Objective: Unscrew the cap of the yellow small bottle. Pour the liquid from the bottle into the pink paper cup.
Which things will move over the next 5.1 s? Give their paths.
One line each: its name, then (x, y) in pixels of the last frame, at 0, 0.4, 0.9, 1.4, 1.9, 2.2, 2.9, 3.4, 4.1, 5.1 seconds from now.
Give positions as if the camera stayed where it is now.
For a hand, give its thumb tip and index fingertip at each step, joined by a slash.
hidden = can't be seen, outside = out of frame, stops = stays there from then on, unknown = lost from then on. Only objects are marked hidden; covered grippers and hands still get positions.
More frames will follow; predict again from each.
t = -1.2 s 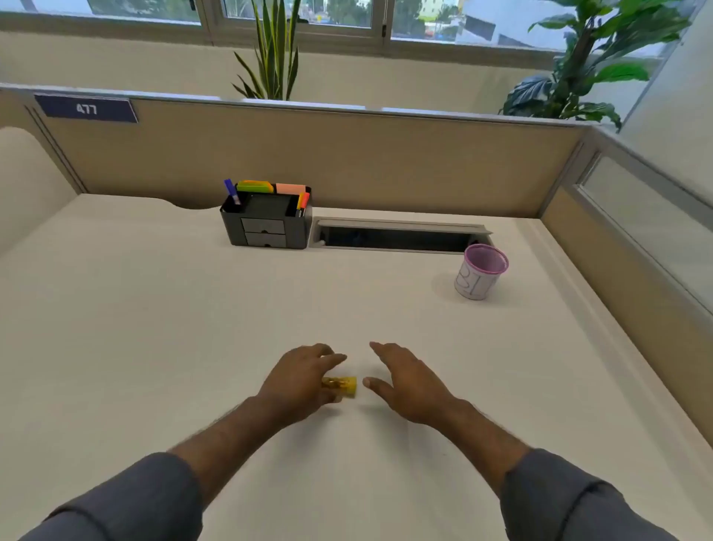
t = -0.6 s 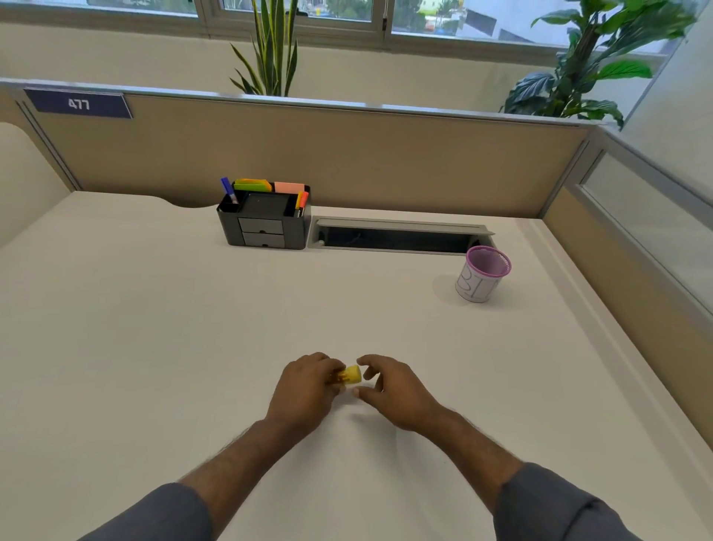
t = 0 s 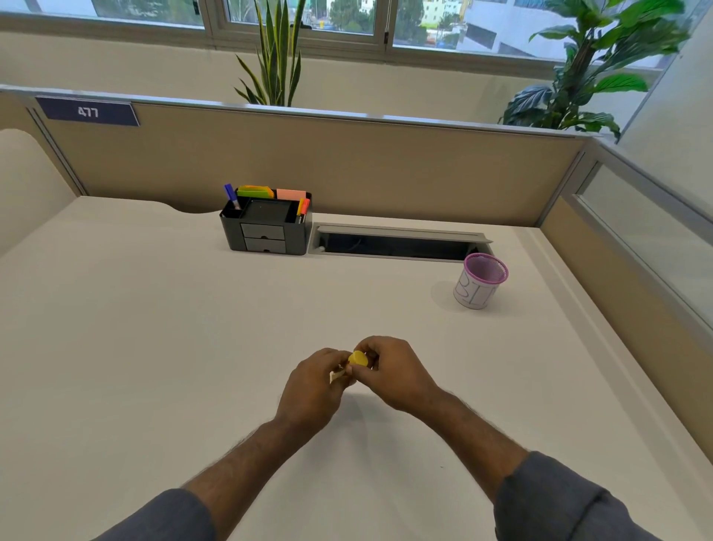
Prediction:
small clear yellow bottle: (340, 373) (342, 371) (343, 371) (345, 362) (341, 362) (343, 360) (383, 332) (487, 277) (502, 270) (498, 269)
yellow bottle cap: (359, 359) (361, 358) (362, 356) (373, 346) (379, 376) stops
left hand: (354, 372)/(358, 359) (353, 371)/(362, 361) (355, 371)/(363, 363) (347, 371)/(350, 356) (345, 371)/(346, 356) (346, 371)/(345, 355) (370, 343)/(358, 320) (336, 351)/(318, 320) (340, 357)/(322, 325) (338, 357)/(322, 325)
right hand: (351, 364)/(354, 362) (354, 361)/(358, 362) (354, 361)/(358, 358) (366, 353)/(368, 341) (379, 383)/(378, 364) (378, 384)/(378, 360) (382, 346)/(386, 319) (481, 285)/(485, 267) (509, 278)/(504, 263) (508, 279)/(498, 259)

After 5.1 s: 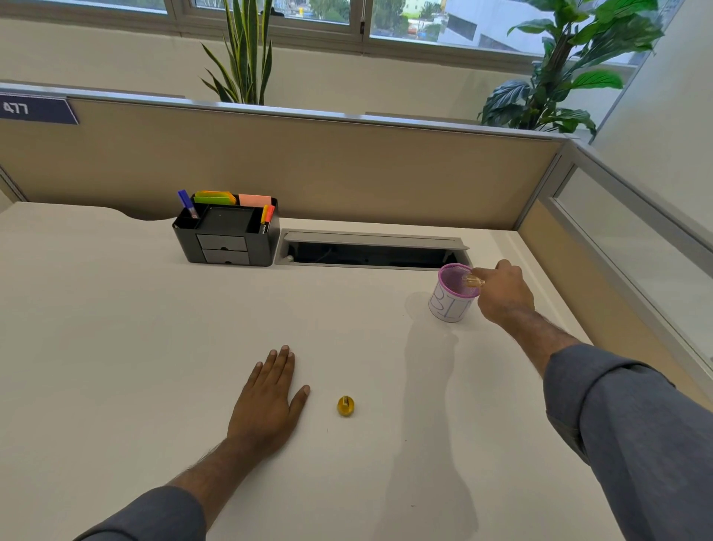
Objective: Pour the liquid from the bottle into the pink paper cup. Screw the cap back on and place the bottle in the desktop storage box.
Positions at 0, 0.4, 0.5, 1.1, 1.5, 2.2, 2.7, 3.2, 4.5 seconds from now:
small clear yellow bottle: (474, 282) (472, 282) (472, 282) (482, 277) (461, 287) (376, 290) (324, 317) (315, 324) (284, 296)
yellow bottle cap: (345, 406) (345, 406) (345, 406) (345, 406) (338, 388) (301, 310) (291, 320) (291, 324) (258, 291)
left hand: (303, 385)/(285, 348) (302, 385)/(285, 349) (303, 385)/(285, 349) (349, 407)/(336, 363) (346, 390)/(338, 384) (310, 320)/(304, 297) (302, 336)/(289, 312) (297, 339)/(295, 310) (261, 302)/(261, 279)
right hand: (484, 293)/(473, 271) (482, 279)/(474, 274) (482, 281)/(474, 275) (474, 287)/(479, 270) (453, 297)/(458, 278) (381, 300)/(379, 289) (340, 304)/(331, 304) (325, 303)/(318, 327) (302, 300)/(295, 295)

